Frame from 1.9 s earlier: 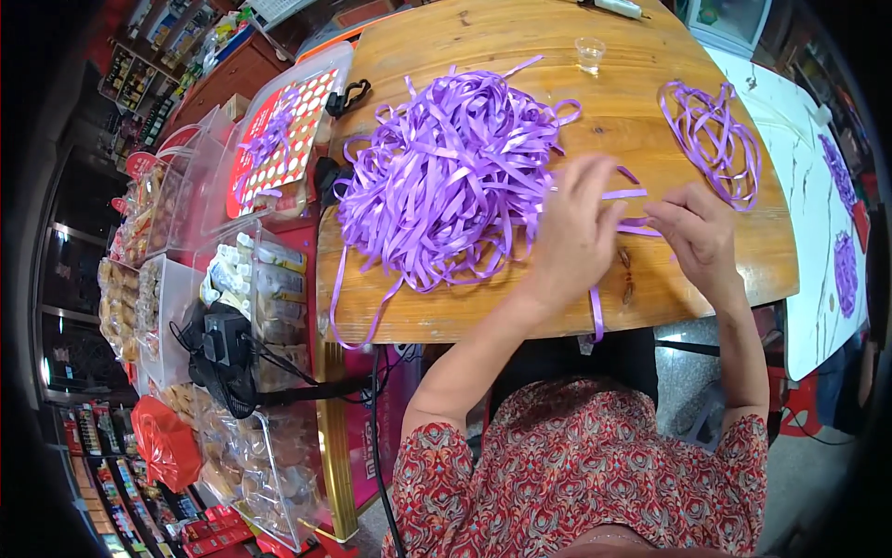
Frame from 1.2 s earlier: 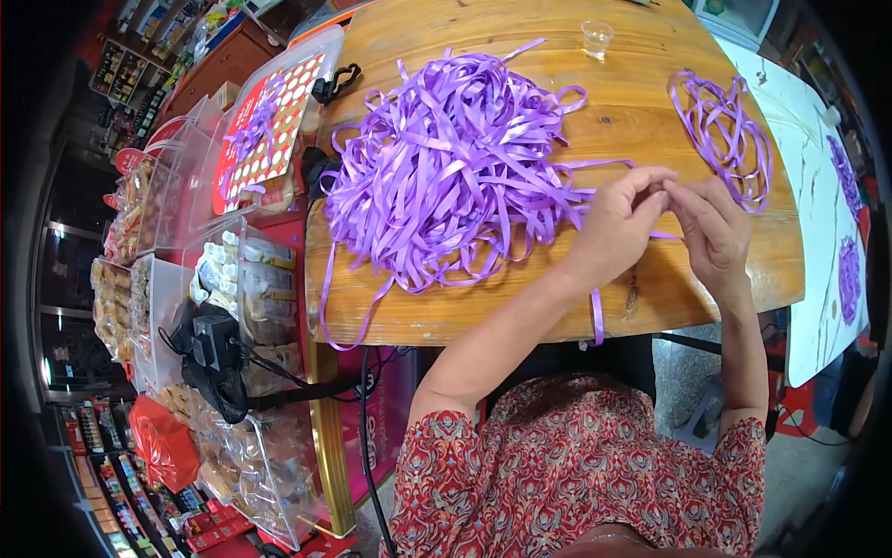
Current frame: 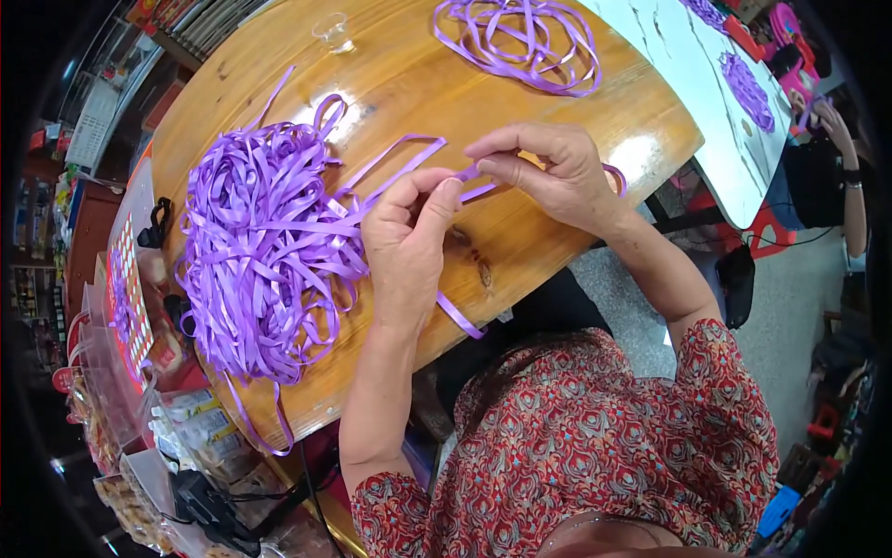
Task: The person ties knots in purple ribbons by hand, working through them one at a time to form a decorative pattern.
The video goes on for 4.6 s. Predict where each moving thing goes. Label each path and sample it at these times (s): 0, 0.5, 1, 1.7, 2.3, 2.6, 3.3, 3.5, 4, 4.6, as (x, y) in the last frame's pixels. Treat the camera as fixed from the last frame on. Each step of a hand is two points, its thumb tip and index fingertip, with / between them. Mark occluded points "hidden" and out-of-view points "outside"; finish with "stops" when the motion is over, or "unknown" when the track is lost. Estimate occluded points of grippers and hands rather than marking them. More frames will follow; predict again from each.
purple satin ribbon: (467, 174) (461, 182) (464, 194) (445, 188) (432, 177) (444, 178) (442, 254) (448, 264) (447, 190) (440, 191)
left hand: (452, 186)/(457, 179) (444, 188)/(448, 178) (446, 196)/(445, 189) (432, 193)/(429, 178) (428, 196)/(421, 180) (435, 194)/(433, 179) (441, 203)/(440, 193) (453, 211)/(450, 199) (440, 191)/(439, 183) (432, 208)/(428, 193)
right hand: (490, 163)/(477, 148) (495, 188)/(476, 163) (492, 193)/(487, 184) (480, 202)/(456, 188) (459, 197)/(454, 179) (469, 194)/(455, 166) (481, 216)/(460, 193) (496, 229)/(473, 207) (470, 201)/(472, 185) (462, 186)/(456, 189)

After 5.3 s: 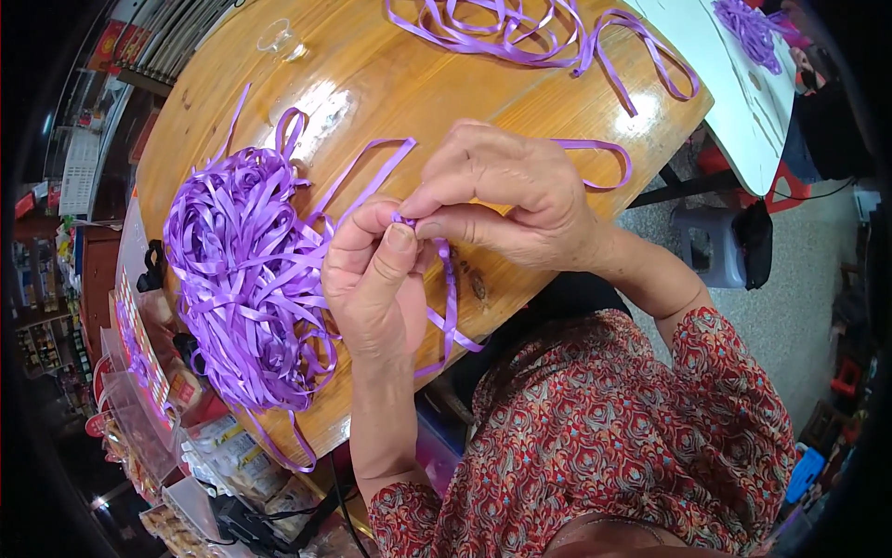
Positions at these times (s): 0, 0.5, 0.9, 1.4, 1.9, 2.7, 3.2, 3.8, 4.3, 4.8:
purple satin ribbon: (403, 220) (426, 209) (426, 210) (426, 211) (440, 257) (434, 213) (478, 149) (452, 220) (455, 273) (467, 263)
left hand: (399, 231)/(394, 213) (418, 225)/(411, 202) (408, 216)/(411, 208) (403, 224)/(407, 217) (417, 226)/(418, 219) (405, 215)/(415, 215) (452, 229)/(457, 213) (441, 251)/(444, 218) (436, 264)/(446, 244) (447, 285)/(443, 256)
right hand: (427, 231)/(420, 210) (451, 210)/(450, 200) (452, 210)/(448, 198) (452, 214)/(440, 191) (458, 239)/(439, 208) (463, 227)/(455, 196) (596, 21)/(580, 21) (483, 234)/(435, 171) (495, 278)/(449, 241) (487, 272)/(465, 259)

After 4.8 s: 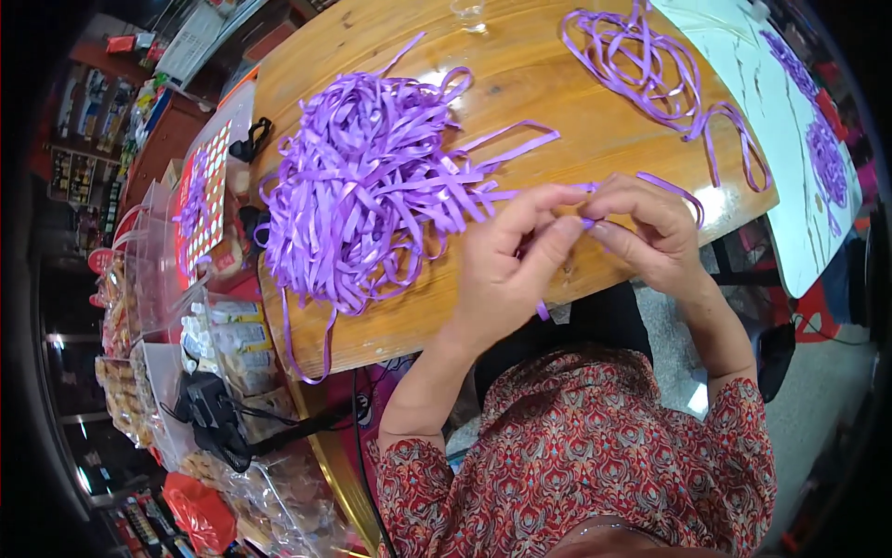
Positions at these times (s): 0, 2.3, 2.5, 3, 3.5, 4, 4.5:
purple satin ribbon: (587, 222) (487, 233) (462, 208) (510, 256) (489, 268) (513, 259) (519, 263)
left hand: (571, 228)/(573, 209) (338, 295)/(342, 285) (290, 284)/(302, 269) (364, 262)/(388, 253) (462, 269)/(455, 249) (509, 269)/(499, 249) (517, 274)/(505, 253)

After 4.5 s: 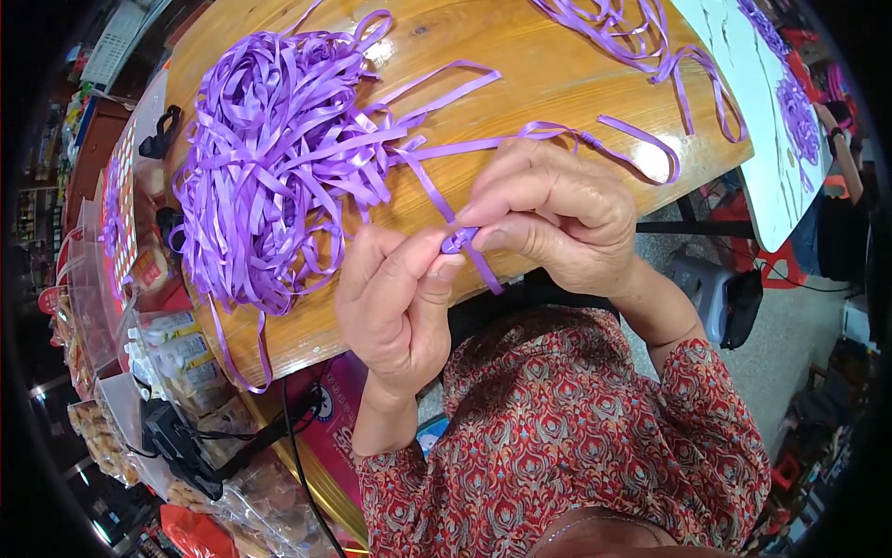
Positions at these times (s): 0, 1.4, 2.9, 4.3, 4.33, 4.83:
purple satin ribbon: (459, 240) (474, 273) outside (591, 13) stops
purple satin ribbon: (708, 84) (708, 84) (708, 84) (669, 158) (639, 174) (482, 236)
left hand: (458, 252)/(439, 228) (490, 274)/(472, 257) (421, 144)/(424, 135) (589, 198)/(577, 135) (601, 198)/(588, 128) (227, 293)/(262, 256)
right hand: (475, 244)/(473, 216) (507, 272)/(496, 242) unknown

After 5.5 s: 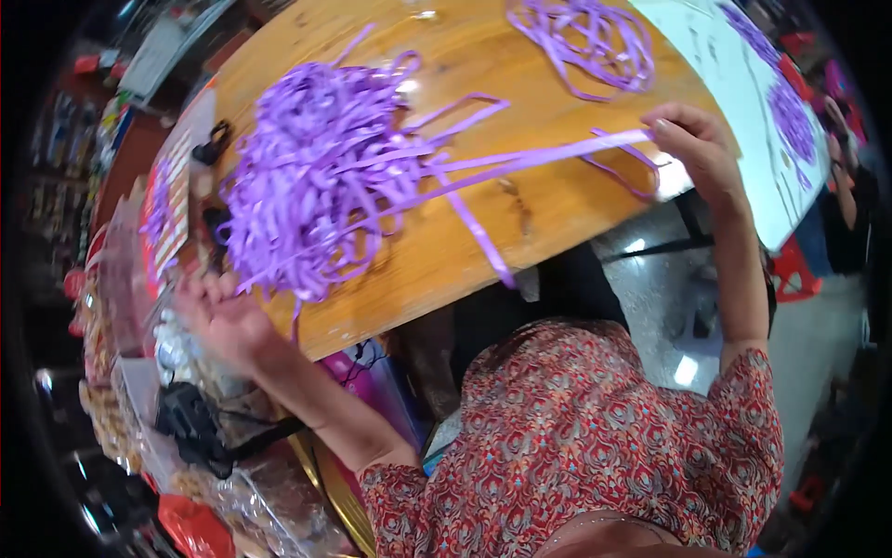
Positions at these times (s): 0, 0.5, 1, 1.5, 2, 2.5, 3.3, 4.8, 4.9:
purple satin ribbon: (467, 180) (401, 176) (211, 230) (136, 201) (160, 219) hidden hidden hidden hidden
purple satin ribbon: (592, 162) (592, 162) (592, 162) (592, 162) (592, 162) (592, 162) (559, 169) (522, 179) (512, 173)
left hand: (184, 291)/(188, 278) (417, 173)/(439, 171) (167, 182)/(179, 192) (86, 190)/(92, 190) (122, 204)/(114, 210) (152, 103)/(145, 115) (530, 140)/(531, 132) (548, 160)/(548, 154) (519, 156)/(516, 151)
right hand: (653, 127)/(642, 122) (472, 202)/(454, 177) (477, 107)/(474, 100) (490, 126)/(488, 120) (486, 141)/(483, 132) (502, 81)/(503, 74) (594, 166)/(595, 147) (614, 168)/(613, 150) (626, 166)/(624, 150)

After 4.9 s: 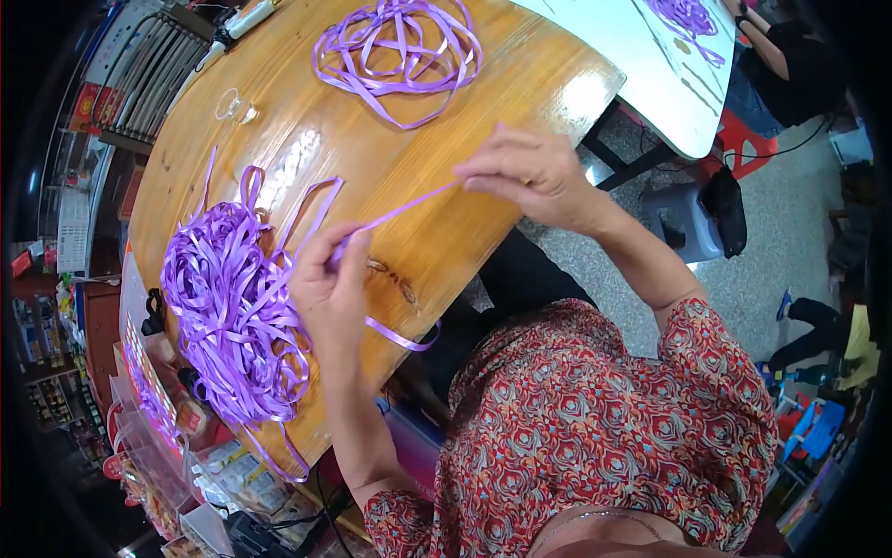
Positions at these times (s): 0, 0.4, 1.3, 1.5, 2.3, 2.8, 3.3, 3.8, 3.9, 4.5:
purple satin ribbon: (404, 208) (344, 246) (424, 189) (432, 199) (407, 173) (417, 187) (413, 192) (410, 197) (410, 199) (401, 200)
left hand: (365, 237)/(363, 230) (421, 198)/(409, 174) (409, 198)/(408, 190) (411, 200)/(411, 196) (413, 198)/(406, 183) (413, 202)/(409, 190) (416, 211)/(415, 200) (413, 199)/(409, 193) (411, 200)/(405, 193) (400, 211)/(397, 202)
right hand: (475, 186)/(463, 172) (450, 194)/(431, 183) (456, 184)/(440, 173) (457, 194)/(448, 188) (436, 189)/(410, 173) (433, 199)/(418, 177) (455, 211)/(427, 196) (438, 209)/(433, 188) (432, 209)/(429, 192) (421, 190)/(414, 193)

